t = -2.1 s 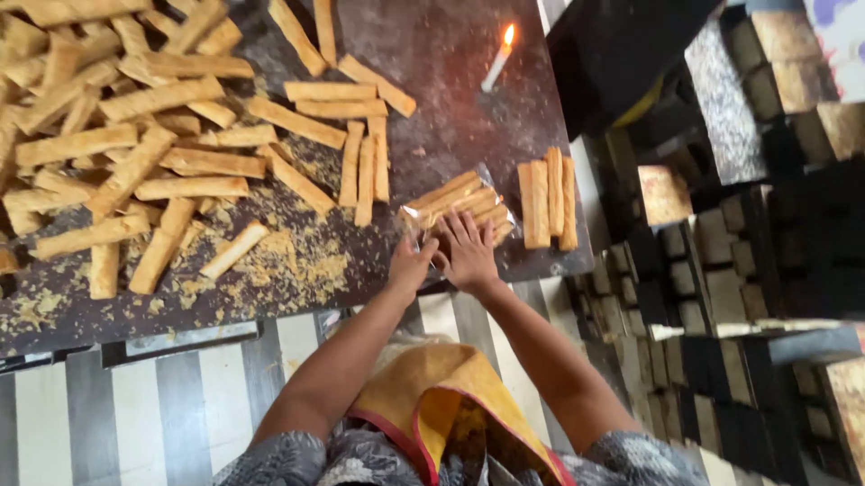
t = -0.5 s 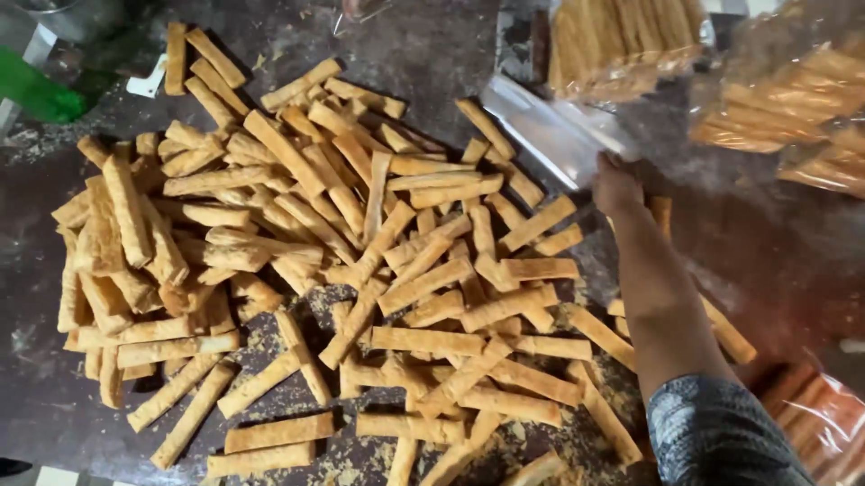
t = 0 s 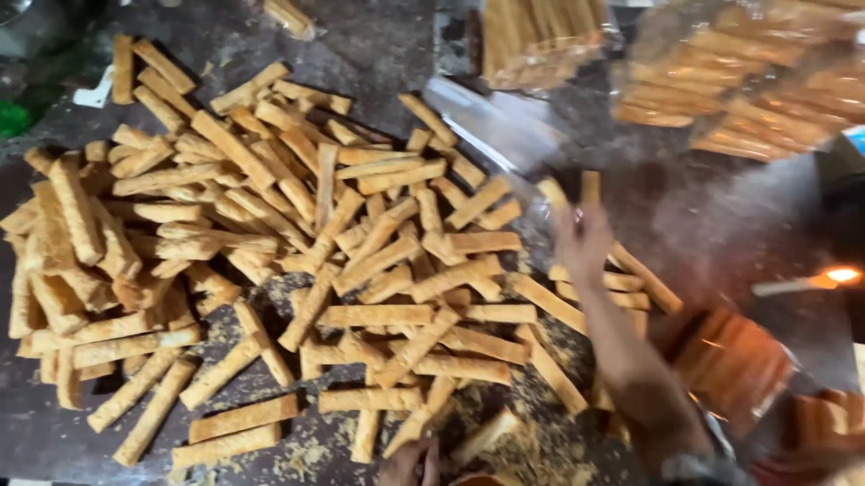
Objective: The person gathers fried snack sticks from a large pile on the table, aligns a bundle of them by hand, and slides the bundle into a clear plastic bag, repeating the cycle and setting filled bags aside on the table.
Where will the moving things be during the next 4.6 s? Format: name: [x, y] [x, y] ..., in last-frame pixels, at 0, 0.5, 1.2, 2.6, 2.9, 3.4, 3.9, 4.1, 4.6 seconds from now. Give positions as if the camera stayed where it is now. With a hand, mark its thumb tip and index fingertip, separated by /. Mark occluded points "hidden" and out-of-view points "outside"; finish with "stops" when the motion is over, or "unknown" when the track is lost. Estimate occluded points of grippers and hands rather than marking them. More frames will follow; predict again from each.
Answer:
clear plastic bag: [538, 189] outside [615, 471] [680, 408] [682, 402] [667, 398] stops
bundle of fried snack sticks: hidden hidden hidden hidden hidden [356, 368] [421, 398] [429, 393] [443, 405]
left hand: [443, 446]/[438, 442] [550, 461]/[556, 441] outside/[606, 479] [557, 450]/[551, 437] [478, 345]/[482, 324] [380, 365]/[376, 350] [429, 404]/[406, 380] [441, 401]/[408, 382] [450, 420]/[432, 389]
right hand: [561, 221]/[565, 230] outside outside/[674, 477] [687, 474]/[684, 456] [650, 470]/[669, 442] [484, 359]/[484, 336] [448, 374]/[451, 369] [452, 376]/[453, 370] [516, 376]/[512, 370]

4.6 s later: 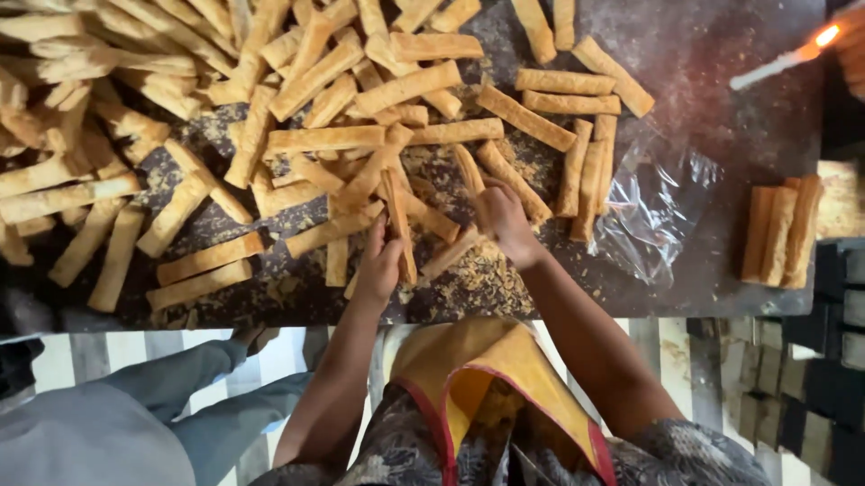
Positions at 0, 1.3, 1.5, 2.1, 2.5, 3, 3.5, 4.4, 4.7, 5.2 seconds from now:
clear plastic bag: [651, 205] [613, 227] [638, 241] [635, 250] [622, 219] [613, 237] [618, 247] [593, 271] [622, 280] [619, 269]
bundle of fried snack sticks: [400, 223] [561, 289] [604, 284] [630, 252] [610, 212] [618, 226] [603, 218] [599, 245] [626, 237] [626, 237]
left hand: [406, 235]/[390, 209] [531, 312]/[530, 282] [572, 304]/[578, 275] [590, 265]/[593, 254] [592, 236]/[586, 226] [605, 239]/[600, 221] [576, 241]/[575, 222] [542, 299]/[555, 281] [390, 256]/[384, 246] [330, 209]/[329, 187]
right hand: [477, 195]/[475, 191] [613, 273]/[622, 259] [625, 270]/[626, 261] [607, 281]/[605, 257] [622, 282]/[620, 262] [639, 263]/[637, 261] [624, 280]/[632, 276] [600, 263]/[630, 220] [644, 268]/[659, 245] [385, 190]/[367, 172]

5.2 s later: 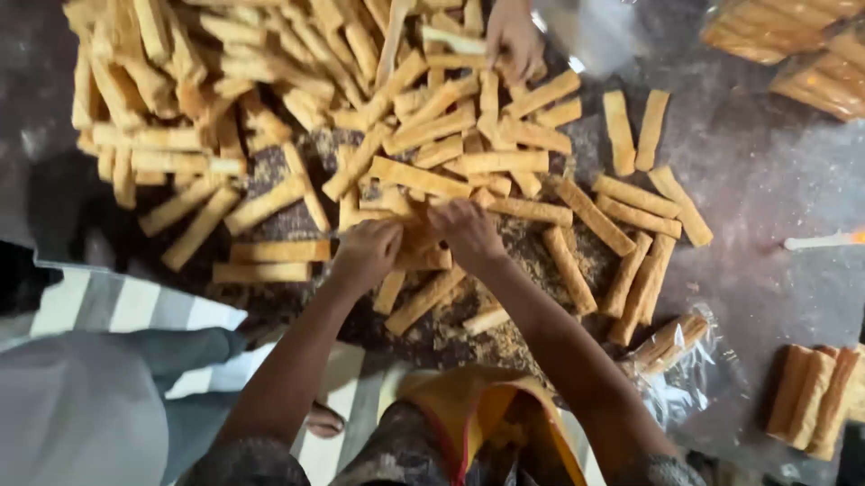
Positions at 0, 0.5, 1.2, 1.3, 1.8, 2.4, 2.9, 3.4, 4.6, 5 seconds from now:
clear plastic bag: [672, 364] [672, 364] [672, 364] [672, 364] [672, 364] [672, 364] [672, 364] [672, 364] [657, 331] [635, 347]
bundle of fried snack sticks: hidden [525, 229] [540, 285] [550, 278] [390, 262] [382, 261] [375, 250] [511, 258] [639, 357] [660, 362]
left hand: [397, 236]/[401, 217] [406, 152]/[402, 128] [425, 135]/[416, 132] [379, 119]/[382, 115] [403, 274]/[391, 258] [395, 287]/[385, 267] [388, 274]/[378, 245] [497, 288]/[489, 257] [593, 382]/[592, 350] [616, 398]/[620, 369]
right hand: [450, 232]/[437, 212] [528, 242]/[529, 223] [548, 285]/[553, 264] [547, 280]/[566, 259] [454, 151]/[441, 127] [422, 153]/[449, 150] [478, 175]/[479, 163] [510, 294]/[506, 274] [604, 387]/[607, 382] [617, 380]/[609, 370]

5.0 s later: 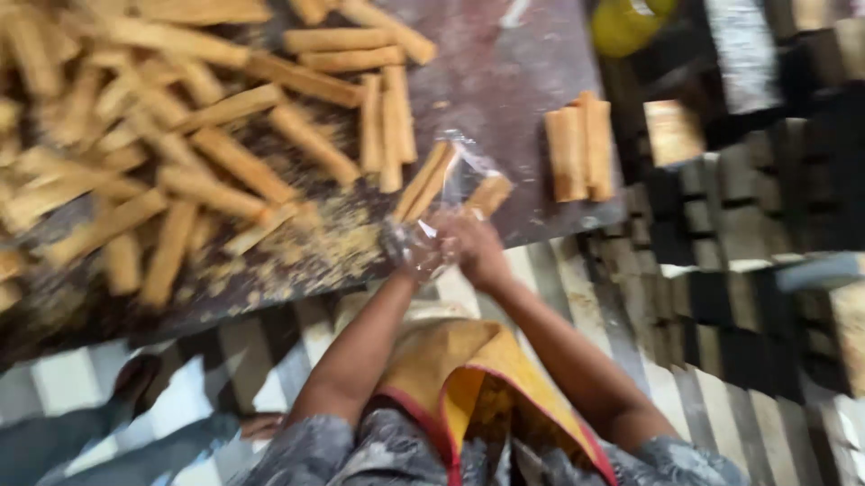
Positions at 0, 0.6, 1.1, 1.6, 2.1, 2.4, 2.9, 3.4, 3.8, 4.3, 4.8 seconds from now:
clear plastic bag: [446, 200] [411, 222] [411, 223] [427, 218] [429, 215] [423, 214] [423, 224] [433, 236] [425, 223] [419, 217] [419, 216]
bundle of fried snack sticks: [480, 203] [448, 222] stops
bundle of fried snack sticks: hidden hidden hidden hidden outside [48, 245] [102, 232] [108, 235] [101, 233] [81, 209] [58, 209]
left hand: [469, 252]/[463, 225] [286, 258]/[291, 257] [41, 93]/[7, 65] [40, 86]/outside outside [24, 284]/outside [50, 258]/[62, 207] [59, 258]/[86, 209] [63, 264]/[53, 201] [55, 254]/[35, 211] [69, 255]/[35, 230]
right hand: [447, 239]/[440, 233] [411, 227]/[417, 194] [418, 236]/[427, 205] [431, 232]/[440, 200] [434, 227]/[442, 195] [429, 231]/[437, 199] [427, 244]/[433, 214] [434, 254]/[441, 219] [425, 238]/[431, 202] [416, 230]/[423, 198] [418, 228]/[425, 199]

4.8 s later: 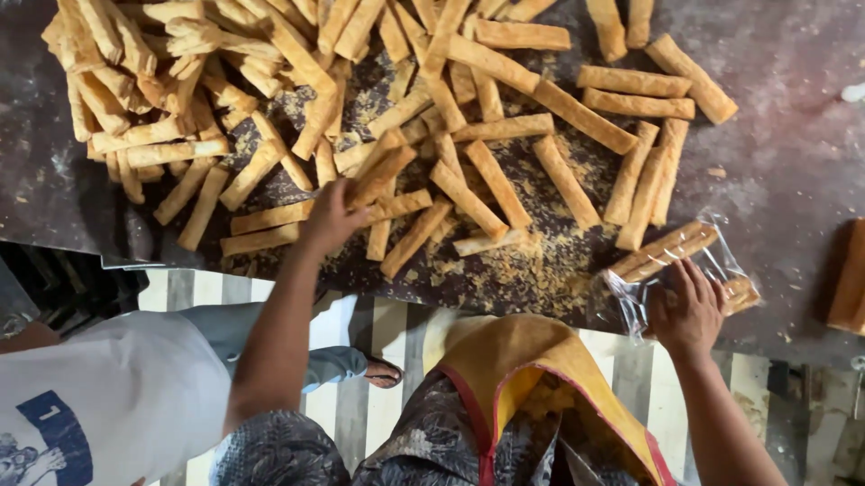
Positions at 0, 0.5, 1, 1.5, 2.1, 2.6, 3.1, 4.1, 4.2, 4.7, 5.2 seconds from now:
clear plastic bag: [679, 277] [680, 281] [674, 280] [659, 275] [650, 273] [647, 276] [651, 280] [651, 278] [651, 280] [674, 266] [725, 235]
bundle of fried snack sticks: [664, 252] [664, 252] [664, 252] [664, 252] [664, 252] [664, 252] [664, 252] [664, 252] [664, 252] [664, 252] [740, 201]
bundle of fried snack sticks: [731, 294] [731, 294] [731, 294] [731, 294] [731, 294] [731, 294] [731, 294] [731, 294] [731, 294] [731, 294] [778, 260]
bundle of fried snack sticks: [374, 173] [397, 165] [439, 204] [522, 252] [519, 259] [516, 256] [516, 267] [619, 285] [617, 290] [617, 290] [749, 224]
left hand: [370, 210]/[353, 183] [379, 202]/[363, 170] [426, 244]/[409, 211] [505, 279]/[487, 245] [514, 293]/[494, 267] [507, 288]/[486, 259] [501, 299]/[483, 259] [591, 323]/[581, 289] [582, 324]/[564, 300] [624, 277]/[605, 259] [636, 283]/[626, 273]
right hand: [657, 285]/[677, 259] [667, 296]/[681, 269] [658, 300]/[676, 265] [649, 284]/[659, 250] [640, 282]/[652, 251] [641, 283]/[652, 253] [641, 284]/[654, 254] [632, 288]/[639, 254] [634, 288]/[637, 252] [640, 287]/[645, 250] [691, 236]/[705, 199]

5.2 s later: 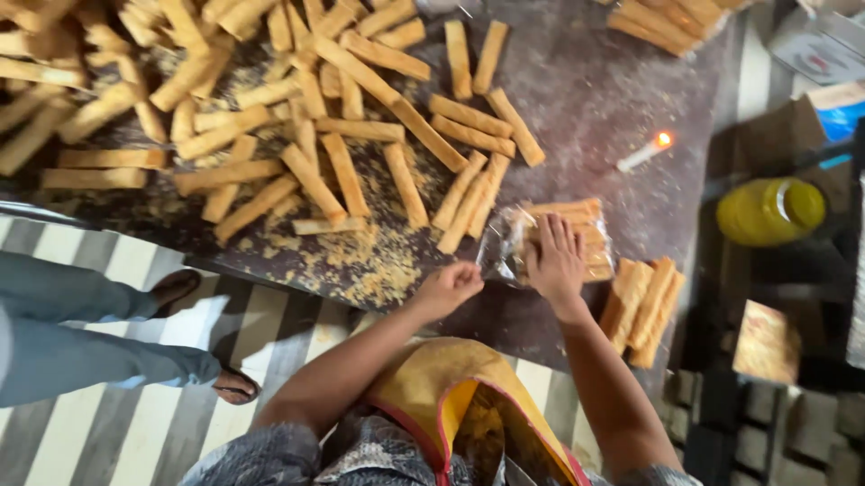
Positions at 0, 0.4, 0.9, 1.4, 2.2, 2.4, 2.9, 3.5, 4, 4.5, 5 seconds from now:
clear plastic bag: [551, 243] [569, 238] [539, 214] stops
bundle of fried snack sticks: [562, 211] [575, 204] hidden hidden [536, 184] stops
bundle of fried snack sticks: [584, 267] [597, 265] hidden hidden [545, 244] stops
bundle of fried snack sticks: [570, 238] [585, 233] hidden hidden [541, 214] stops
clear plastic bag: hidden hidden hidden outside [396, 217] [415, 211] [500, 247] [438, 238] [396, 244] [329, 211] [199, 256]
left hand: [480, 280]/[475, 272] [366, 260]/[367, 252] [286, 209]/[291, 208] [265, 191]/[271, 191] [378, 229]/[394, 207] [384, 199]/[382, 198] outside [414, 247]/[413, 236] [376, 230]/[359, 211] [335, 194]/[333, 164] [254, 273]/[189, 216]
right hand: [529, 243]/[543, 213] [547, 237]/[558, 216] [437, 35]/[440, 9] outside [395, 233]/[397, 203] [440, 239]/[451, 240] [546, 284]/[550, 285] [453, 271]/[455, 265] [419, 248]/[414, 238] [371, 252]/[373, 234] [310, 237]/[300, 205]

